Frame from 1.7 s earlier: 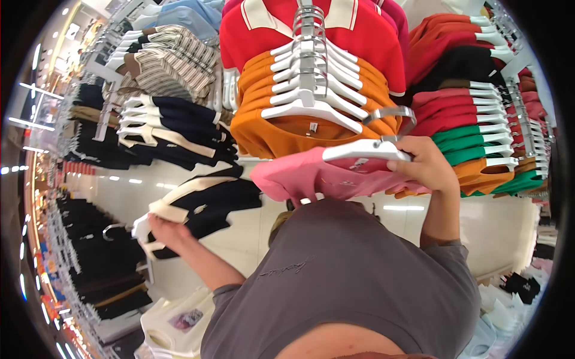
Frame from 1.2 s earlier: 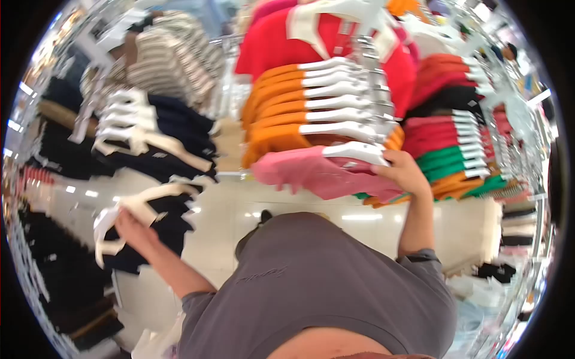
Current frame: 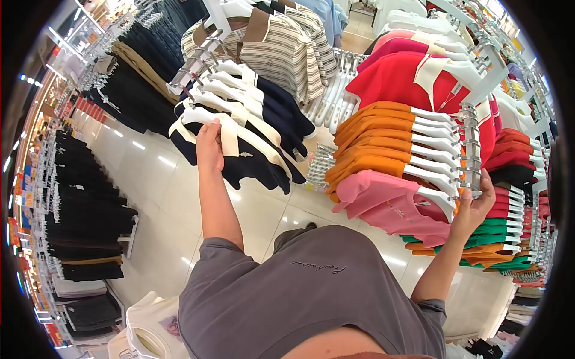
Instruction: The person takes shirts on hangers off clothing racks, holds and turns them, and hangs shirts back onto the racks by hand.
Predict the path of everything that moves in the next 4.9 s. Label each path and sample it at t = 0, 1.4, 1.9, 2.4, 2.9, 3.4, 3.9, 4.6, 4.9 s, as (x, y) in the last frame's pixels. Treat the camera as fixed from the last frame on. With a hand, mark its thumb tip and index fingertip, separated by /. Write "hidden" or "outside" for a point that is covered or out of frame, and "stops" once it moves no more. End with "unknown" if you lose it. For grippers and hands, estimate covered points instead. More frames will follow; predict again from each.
left hand: (217, 121)/(221, 122) (223, 46)/(203, 44) (224, 45)/(204, 40) (224, 43)/(202, 42) (224, 44)/(203, 46) stops
right hand: (468, 188)/(488, 176) (470, 174)/(480, 156) (469, 173)/(481, 157) (468, 174)/(481, 159) (469, 173)/(482, 158) (471, 175)/(483, 160) (473, 169)/(468, 160) (465, 177)/(458, 180) (463, 183)/(455, 184)

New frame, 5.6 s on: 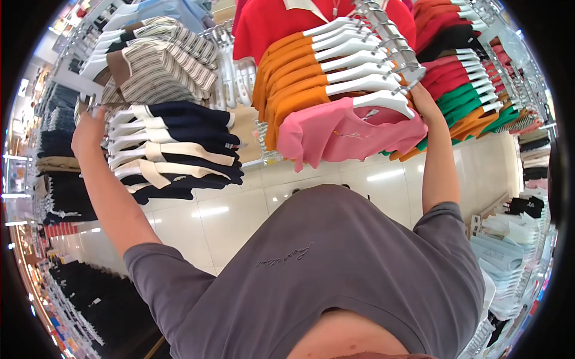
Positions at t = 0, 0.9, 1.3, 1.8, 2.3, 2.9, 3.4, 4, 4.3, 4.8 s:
pink shirt on hanger: (350, 132) (346, 133) (350, 130) (357, 133) (385, 158) (444, 207) (460, 219) (490, 204) (493, 194) (504, 182)
left hand: (103, 107)/(90, 118) (101, 107)/(87, 111) (102, 109)/(88, 111) (104, 113)/(83, 107) (358, 159)/(356, 120) (463, 208)/(462, 196) (485, 209)/(485, 199) (511, 183)/(511, 178) (510, 177)/(509, 172) (518, 169)/(517, 163)
right hand: (410, 77)/(402, 73) (391, 111)/(405, 96) (398, 114)/(405, 101) (406, 118)/(413, 113) (445, 165)/(449, 156) (486, 232)/(489, 226) (491, 258)/(485, 257) (512, 244)/(507, 244) (516, 231)/(512, 230) (527, 205)/(523, 206)

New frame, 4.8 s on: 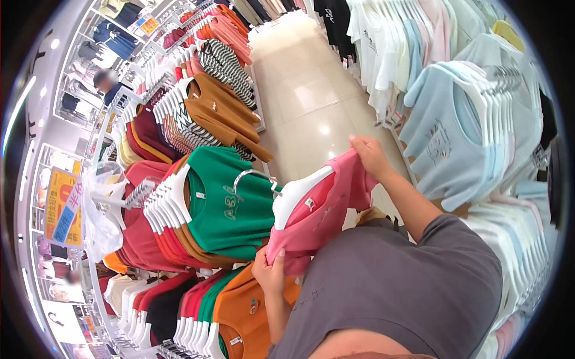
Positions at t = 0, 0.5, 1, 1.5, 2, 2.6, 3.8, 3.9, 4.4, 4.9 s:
pink shirt on hanger: (319, 206) (335, 115) (326, 74) (284, 41) (269, 26) (280, 12) (261, 3) (259, 3) outside outside
left hand: (283, 249)/(274, 244) (289, 141)/(290, 142) (283, 80)/(286, 82) (249, 51)/(252, 53) (241, 35)/(245, 37) (257, 15)/(258, 17) (250, 8)/(249, 10) (249, 7)/(248, 9) outside/(246, 2) (246, 0)/(243, 2)
right hand: (354, 138)/(358, 151) (382, 78)/(381, 88) (370, 53)/(367, 59) (323, 26)/(320, 32) (291, 11)/(291, 15) (306, 4)/(305, 8) outside outside outside outside

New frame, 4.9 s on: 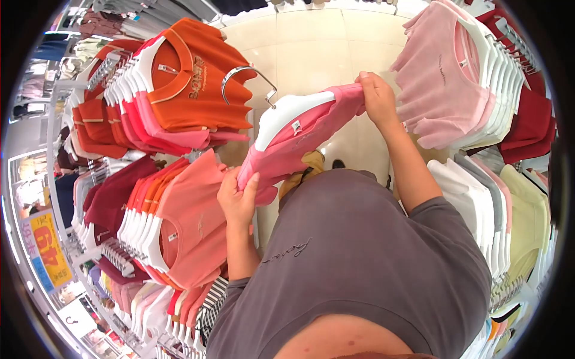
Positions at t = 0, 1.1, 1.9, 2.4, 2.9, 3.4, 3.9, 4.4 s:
pink shirt on hanger: (301, 135) (245, 94) (238, 58) (240, 53) (246, 44) (237, 48) (203, 68) (187, 78)
rust-orange shirt with gold trim on hanger: (198, 79) (198, 79) (194, 74) (196, 78) (200, 88) (243, 129) (262, 165) (272, 160)
left hand: (257, 175)/(245, 169) (206, 117)/(196, 116) (156, 77)/(141, 79) (156, 77)/(146, 81) (160, 80)/(150, 83) (215, 125)/(212, 127) (237, 155)/(235, 158) (251, 173)/(247, 172)
right hand: (364, 75)/(361, 89) (202, 62)/(211, 60) (198, 12)/(208, 15) (201, 8)/(211, 12) outside/(217, 2) (191, 7)/(203, 11) (143, 38)/(155, 38) (124, 62)/(141, 60)

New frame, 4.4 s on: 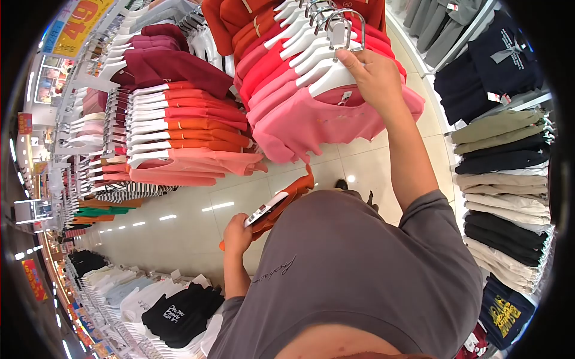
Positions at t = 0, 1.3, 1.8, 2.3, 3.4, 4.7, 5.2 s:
rust-orange shirt with gold trim on hanger: (274, 208) (276, 209) (270, 213) (260, 216) (224, 225) (273, 225) hidden
left hand: (248, 227)/(248, 221) (253, 228)/(253, 222) (253, 227)/(252, 222) (245, 229)/(245, 224) (211, 236)/(212, 232) (256, 240)/(257, 234) unknown
right hand: (339, 53)/(350, 63) (323, 31)/(331, 11) (322, 24)/(328, 7) (321, 22)/(332, 7) (345, 17)/(348, 1) (312, 22)/(322, 11) unknown

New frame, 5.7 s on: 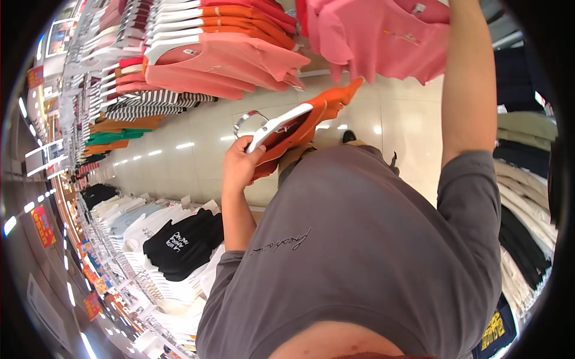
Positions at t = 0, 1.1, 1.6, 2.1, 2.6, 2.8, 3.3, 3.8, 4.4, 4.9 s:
rust-orange shirt with gold trim on hanger: hidden (225, 117) (202, 121) (200, 112) (186, 72) (191, 67) (178, 72) stops
salmon shirt on hanger: (223, 67) (217, 66) (220, 64) (302, 79) (364, 150) (368, 172) (365, 158) (362, 148) (357, 167) (349, 158)

